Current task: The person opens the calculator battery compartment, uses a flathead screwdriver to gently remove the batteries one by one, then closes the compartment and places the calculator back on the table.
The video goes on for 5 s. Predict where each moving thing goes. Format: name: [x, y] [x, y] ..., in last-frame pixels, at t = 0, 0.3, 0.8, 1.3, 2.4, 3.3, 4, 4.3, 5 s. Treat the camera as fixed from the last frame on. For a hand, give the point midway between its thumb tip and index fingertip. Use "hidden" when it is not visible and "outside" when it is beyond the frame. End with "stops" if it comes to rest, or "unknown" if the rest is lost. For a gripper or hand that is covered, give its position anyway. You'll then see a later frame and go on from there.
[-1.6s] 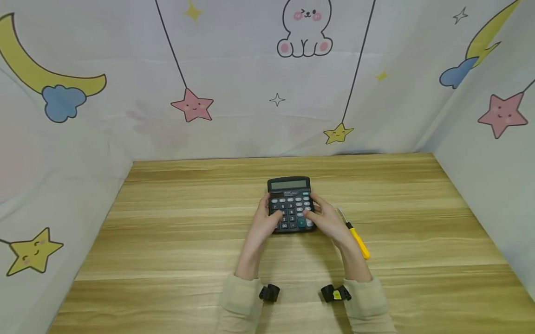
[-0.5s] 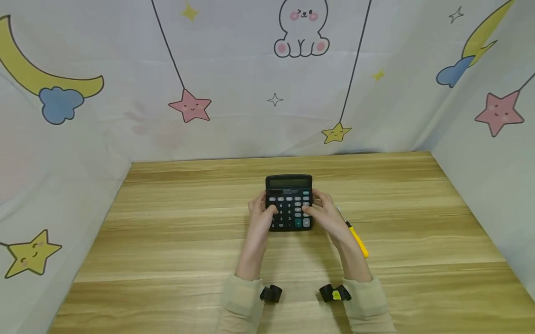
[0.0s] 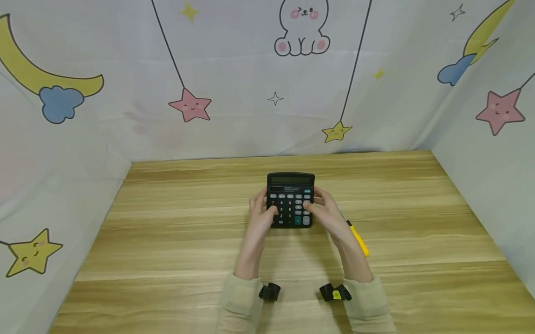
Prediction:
left hand: [267, 198] [268, 197] [268, 196] [268, 191] [262, 187] [263, 191] [264, 198] [265, 201] [267, 204]

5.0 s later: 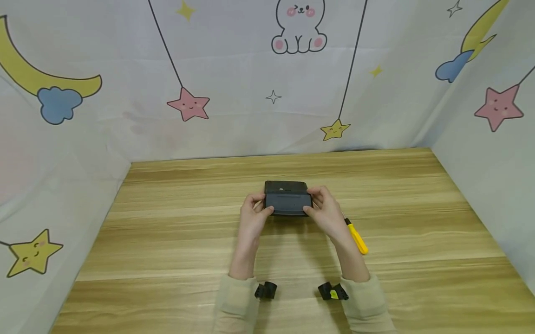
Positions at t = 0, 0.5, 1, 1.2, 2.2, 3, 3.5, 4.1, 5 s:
right hand: [300, 199] [298, 200] [297, 200] [297, 201] [296, 204] [295, 204] [292, 204] [284, 204] [284, 205]

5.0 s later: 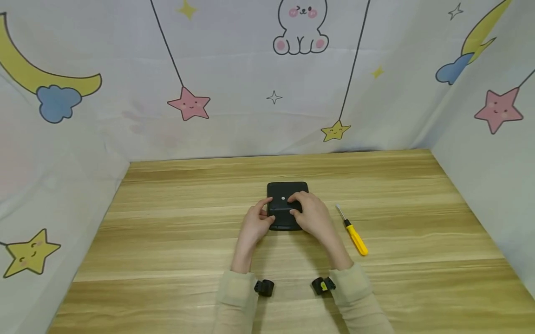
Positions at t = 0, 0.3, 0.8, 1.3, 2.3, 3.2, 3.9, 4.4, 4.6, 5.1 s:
small black battery cover: [289, 209] [288, 208] [288, 209] [288, 209] [289, 206] [289, 208] [296, 214] [300, 219] [301, 221] [305, 228]
right hand: [284, 206] [284, 205] [284, 205] [284, 206] [284, 204] [285, 202] [292, 206] [296, 211] [297, 213] [301, 220]

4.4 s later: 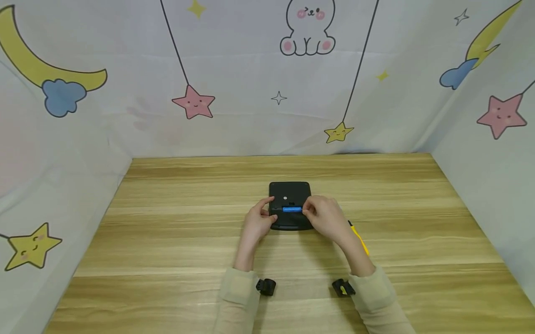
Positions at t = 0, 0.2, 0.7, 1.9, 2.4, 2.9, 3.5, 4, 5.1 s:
small black battery cover: [302, 220] [304, 222] [307, 229] [312, 243] stops
right hand: [298, 212] [299, 214] [303, 220] [307, 234] [308, 236] [308, 235] [314, 231] [325, 228] [343, 227]

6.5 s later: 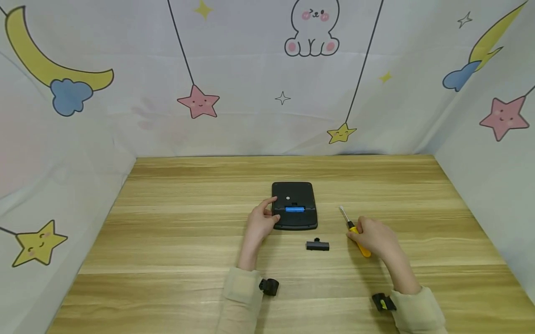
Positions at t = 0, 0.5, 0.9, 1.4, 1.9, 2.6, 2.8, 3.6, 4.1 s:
yellow-handled screwdriver: [355, 231] [355, 232] [355, 230] [353, 227] [345, 226] [340, 225] [337, 225] [329, 225] [328, 224]
right hand: [347, 234] [349, 233] [349, 232] [346, 229] [339, 228] [331, 227] [329, 227] [324, 227] [323, 226]

